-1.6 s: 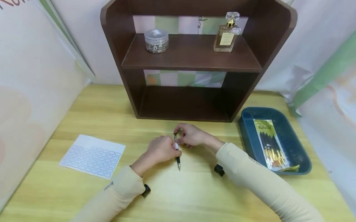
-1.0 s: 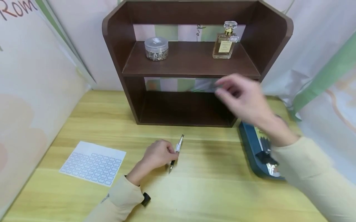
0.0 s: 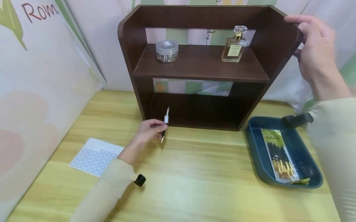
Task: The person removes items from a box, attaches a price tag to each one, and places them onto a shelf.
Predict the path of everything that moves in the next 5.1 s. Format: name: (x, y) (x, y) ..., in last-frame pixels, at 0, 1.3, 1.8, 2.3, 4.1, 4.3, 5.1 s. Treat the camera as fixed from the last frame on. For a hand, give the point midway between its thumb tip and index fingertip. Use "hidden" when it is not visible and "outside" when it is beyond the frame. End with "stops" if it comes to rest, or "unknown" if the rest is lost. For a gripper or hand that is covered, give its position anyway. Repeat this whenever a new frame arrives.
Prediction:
black pen with price tag: (165, 125) (168, 104) stops
yellow pack of paintbrushes: (279, 156) (279, 156) (279, 156) (279, 156) hidden (291, 156) (292, 153)
left hand: (174, 126) (176, 106) (179, 104) (211, 128) unknown

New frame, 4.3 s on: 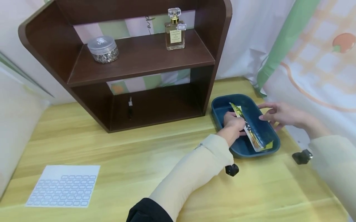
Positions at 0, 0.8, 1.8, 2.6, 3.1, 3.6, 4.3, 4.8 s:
yellow pack of paintbrushes: (249, 128) (248, 126) (193, 151) (160, 167) (156, 171) stops
left hand: (249, 119) (248, 113) (198, 132) (161, 150) (153, 156) (112, 166) (67, 177) (75, 177)
right hand: (265, 113) (265, 112) (265, 112) (264, 112) (263, 112) (249, 102) (171, 115) (132, 134)

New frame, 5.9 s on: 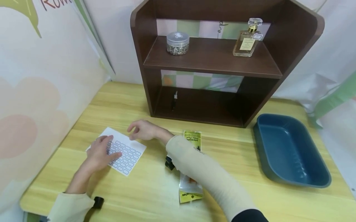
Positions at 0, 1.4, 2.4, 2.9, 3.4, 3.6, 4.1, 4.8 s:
white sheet of label stickers: (117, 151) (114, 150) (127, 147) (129, 146) (129, 144) (129, 144) (132, 145) (130, 143)
left hand: (124, 145) (122, 143) (129, 136) (130, 136) stops
right hand: (136, 135) (129, 133) (132, 128) (134, 130) stops

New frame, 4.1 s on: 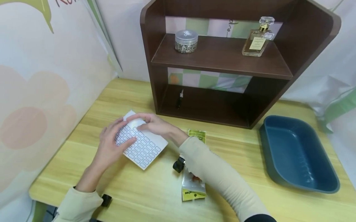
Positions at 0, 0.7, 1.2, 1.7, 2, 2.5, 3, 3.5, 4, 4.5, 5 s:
white sheet of label stickers: (138, 141) (135, 139) (136, 141) (132, 141) (129, 138) (119, 136) (116, 137) (114, 142) stops
small white price sticker: hidden hidden hidden (135, 129) (141, 125) (164, 131) (186, 143) (198, 149) stops
left hand: (138, 131) (138, 132) (138, 132) (135, 131) (128, 129) (117, 126) (113, 127) (115, 132) (120, 133) (156, 139) (187, 148)
right hand: (140, 124) (141, 125) (141, 125) (142, 128) (149, 125) (172, 130) (195, 143) (207, 148) (209, 148) (212, 143) (245, 106)

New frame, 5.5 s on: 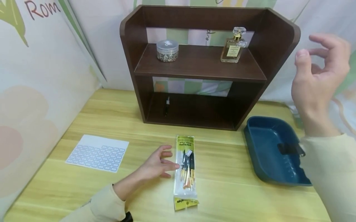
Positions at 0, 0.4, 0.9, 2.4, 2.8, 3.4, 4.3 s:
yellow pack of paintbrushes: (186, 170) (187, 170) (187, 170) (190, 164) (195, 156) (210, 127) (217, 117)
small white price sticker: (189, 153) (189, 153) (189, 153) (193, 149) (197, 143) (212, 118) hidden
left hand: (182, 156) (185, 156) (187, 156) (194, 148) (200, 142) (216, 116) (222, 105)
right hand: (312, 44) (312, 22) (303, 24) (301, 25) unknown

